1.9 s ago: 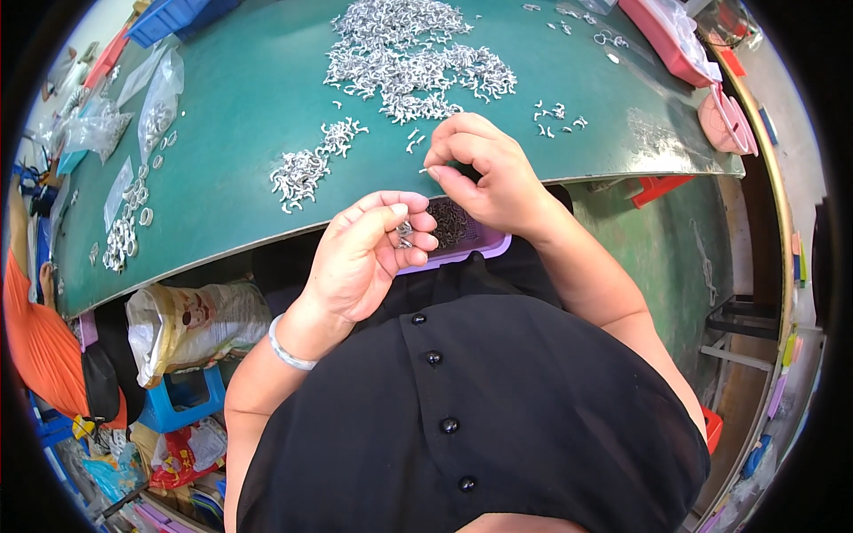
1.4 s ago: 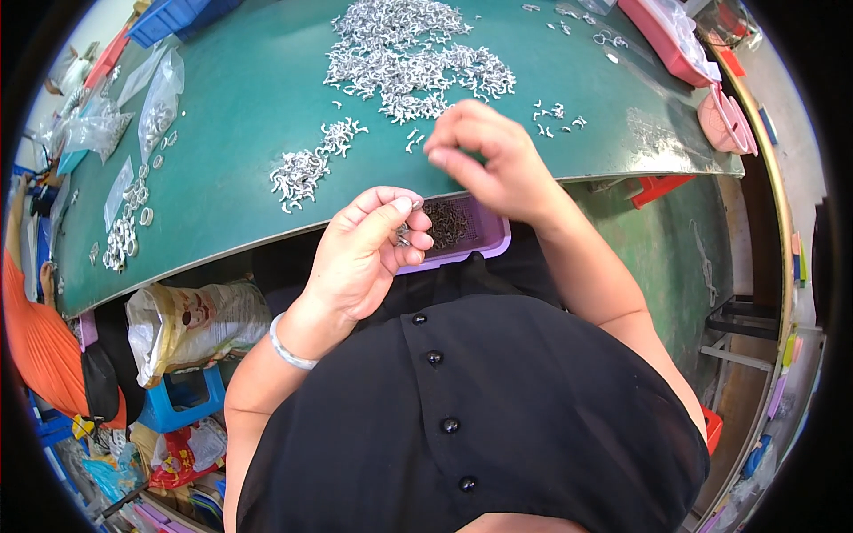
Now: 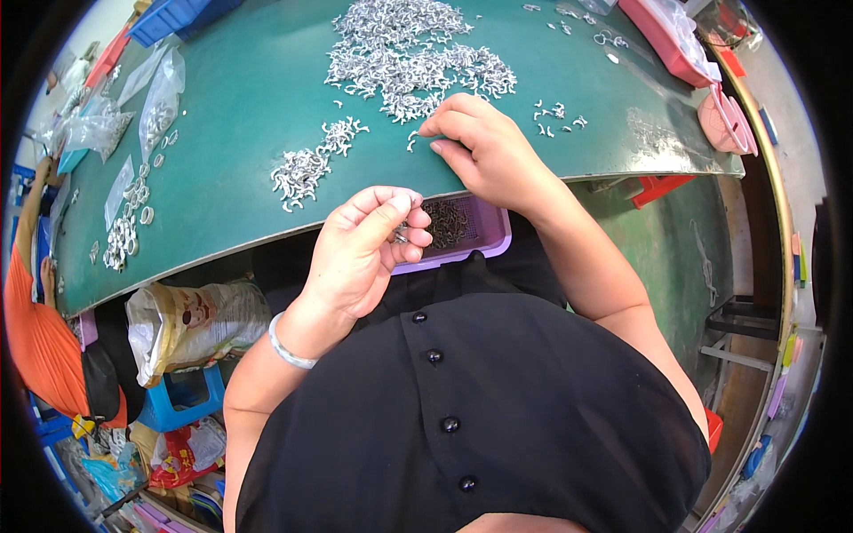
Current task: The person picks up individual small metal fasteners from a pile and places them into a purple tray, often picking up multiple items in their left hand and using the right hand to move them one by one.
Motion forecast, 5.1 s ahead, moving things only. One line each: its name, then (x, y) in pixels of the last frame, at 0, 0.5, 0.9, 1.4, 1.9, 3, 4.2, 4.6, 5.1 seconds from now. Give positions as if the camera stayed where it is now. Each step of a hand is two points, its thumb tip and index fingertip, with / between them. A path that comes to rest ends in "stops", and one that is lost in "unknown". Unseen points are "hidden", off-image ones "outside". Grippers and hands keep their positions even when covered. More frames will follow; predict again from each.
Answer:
small pile of curved metal fasteners: (300, 175) (300, 175) (300, 175) (300, 175) (300, 175) (300, 175) hidden (393, 160) (398, 154)
curved metal fastener: (411, 145) (421, 158) (424, 163) (423, 173) (419, 202) (417, 196) hidden hidden hidden
left hand: (398, 193)/(413, 200) (393, 209)/(413, 202) (400, 208)/(421, 211) (401, 206)/(426, 211) (401, 196)/(419, 202) (401, 199)/(417, 203) (426, 269)/(425, 242) (421, 281)/(426, 274) (416, 275)/(424, 262)
right hand: (437, 147)/(431, 135) (427, 149)/(426, 145) (441, 161)/(438, 156) (432, 170)/(432, 164) (431, 203)/(432, 194) (430, 193)/(434, 189) (370, 198)/(347, 185) (418, 175)/(391, 157) (443, 171)/(445, 162)

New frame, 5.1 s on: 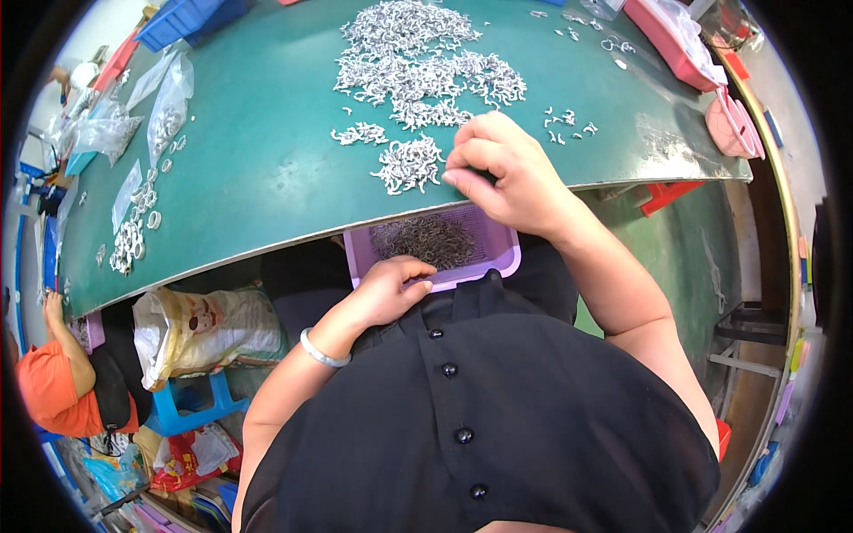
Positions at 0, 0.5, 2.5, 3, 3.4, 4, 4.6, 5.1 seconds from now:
curved metal fastener: hidden hidden (433, 196) (429, 221) (426, 222) (429, 224) (436, 227) hidden
left hand: (426, 284)/(433, 271) (436, 257)/(449, 253) (432, 263)/(427, 241) (416, 226)/(427, 217) (412, 227)/(422, 220) (418, 226)/(426, 223) (422, 230)/(432, 222) (402, 221)/(443, 210)
right hand: (453, 179)/(454, 169) (458, 177)/(456, 173) (451, 190)/(445, 184) (449, 219)/(440, 211) (446, 223)/(443, 215) (446, 229)/(449, 221) (451, 230)/(454, 224) (556, 136)/(557, 126)

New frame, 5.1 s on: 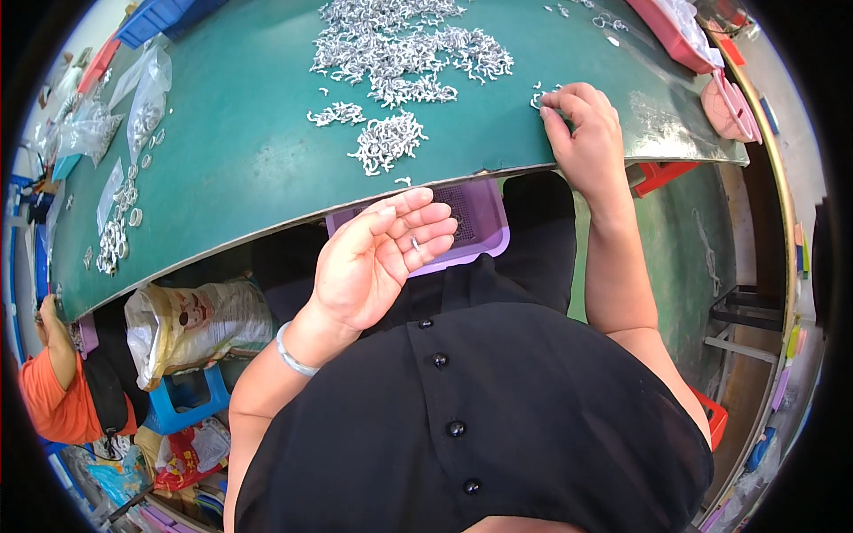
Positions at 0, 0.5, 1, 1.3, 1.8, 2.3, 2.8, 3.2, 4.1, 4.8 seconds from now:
curved metal fastener: (403, 180) (399, 184) (408, 193) (416, 202) (403, 210) (404, 220) (411, 226) (413, 230) hidden hidden
curved metal fastener: hidden hidden hidden hidden hidden (422, 163) (417, 167) (419, 169) (519, 127) (542, 127)
left hand: (384, 205)/(428, 191) (370, 210)/(418, 196) (381, 204)/(420, 205) (391, 192)/(415, 209) (385, 198)/(392, 222) (388, 200)/(393, 220) (399, 212)/(408, 212) (401, 217)/(414, 213) (399, 229)/(414, 223) (400, 234)/(412, 230)
right hand: (547, 113)/(547, 103) (419, 188)/(414, 178) (423, 189)/(425, 190) (423, 193)/(429, 194) (442, 165)/(426, 155) (436, 182)/(436, 161) (428, 172)/(432, 169) (434, 172)/(435, 168) (529, 132)/(532, 129) (538, 145)/(539, 134)

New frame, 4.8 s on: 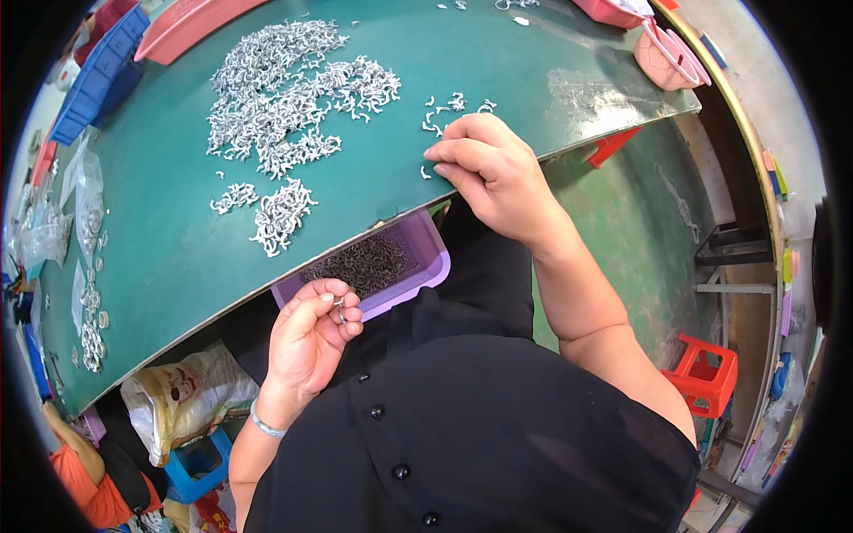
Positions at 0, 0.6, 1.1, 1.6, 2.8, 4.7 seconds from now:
curved metal fastener: hidden hidden (317, 194) (324, 257) (335, 272) hidden
left hand: (328, 295)/(338, 288) (328, 293)/(342, 287) (324, 296)/(337, 293) (317, 265)/(340, 264) (330, 279)/(342, 272) (313, 279)/(329, 262)
right hand: (444, 169)/(441, 158) (404, 171)/(400, 157) (336, 192)/(331, 188) (341, 256)/(334, 247) (347, 195)/(339, 190) unknown

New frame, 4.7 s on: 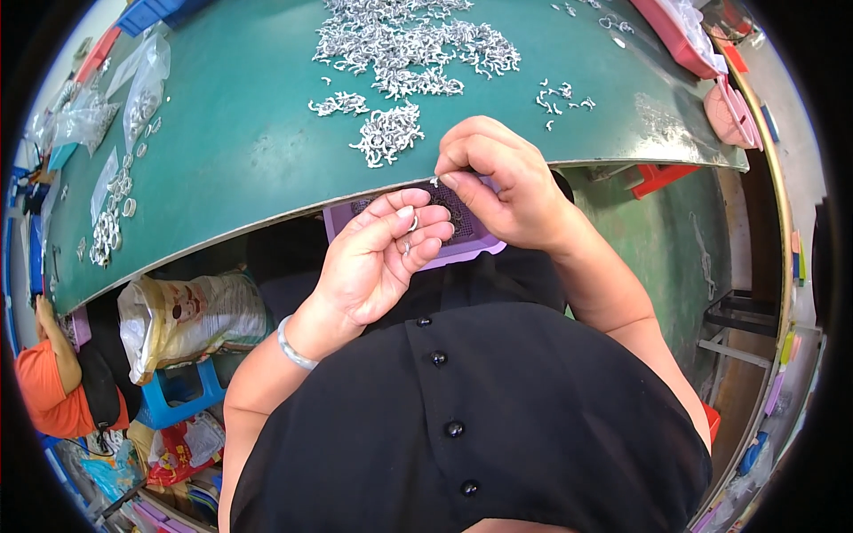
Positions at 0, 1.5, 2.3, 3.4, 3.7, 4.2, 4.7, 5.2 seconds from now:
curved metal fastener: hidden (417, 135) (449, 134) (437, 194) (519, 113) hidden hidden hidden
curved metal fastener: hidden hidden hidden hidden hidden (410, 147) (419, 149) (418, 176)
left hand: (399, 206)/(420, 193) (411, 215)/(412, 216) (410, 218)/(422, 209) (431, 200)/(443, 206) (426, 205)/(447, 211) (407, 207)/(431, 210) (407, 202)/(431, 205) (403, 193)/(428, 199)

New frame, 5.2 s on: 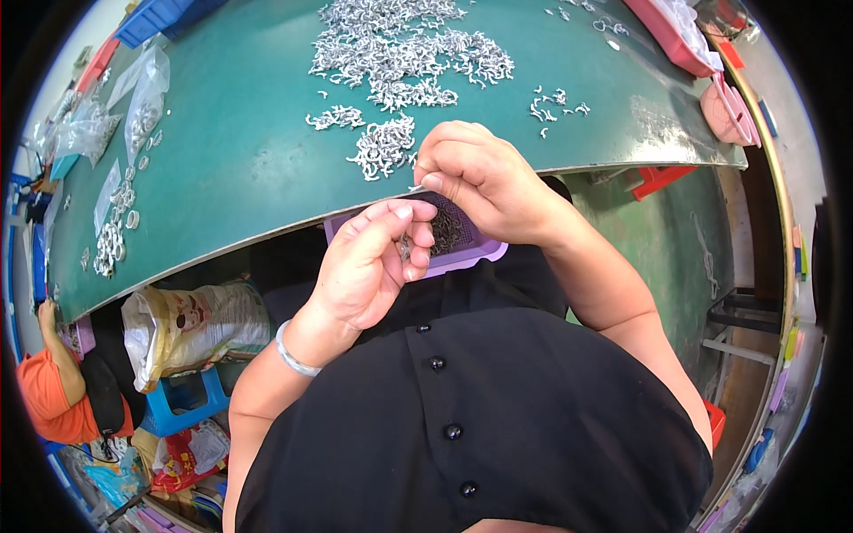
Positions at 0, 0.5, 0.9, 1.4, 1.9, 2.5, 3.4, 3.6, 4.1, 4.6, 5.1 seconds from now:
curved metal fastener: hidden hidden (419, 156) (421, 197) (417, 204) hidden hidden hidden hidden hidden hidden
curved metal fastener: hidden hidden hidden hidden (414, 162) (420, 165) (417, 210) (416, 215) hidden hidden hidden
curved metal fastener: hidden hidden hidden hidden hidden hidden hidden hidden (417, 159) (416, 176) (414, 207)
left hand: (400, 205)/(424, 211) (403, 207)/(418, 218) (401, 218)/(426, 209) (394, 199)/(421, 210) (405, 211)/(408, 221) (412, 240)/(393, 243) (396, 207)/(410, 211) (397, 211)/(411, 212) (394, 226)/(417, 213) (392, 209)/(419, 211) (400, 209)/(413, 214)
right hand: (428, 179)/(432, 178) (431, 157)/(426, 149) (434, 156)/(433, 148) (433, 198)/(417, 175) (440, 171)/(434, 156) (434, 159)/(433, 155) (436, 194)/(410, 150) (427, 178)/(416, 158) (441, 158)/(434, 152) (428, 174)/(430, 168) (425, 167)/(415, 154)

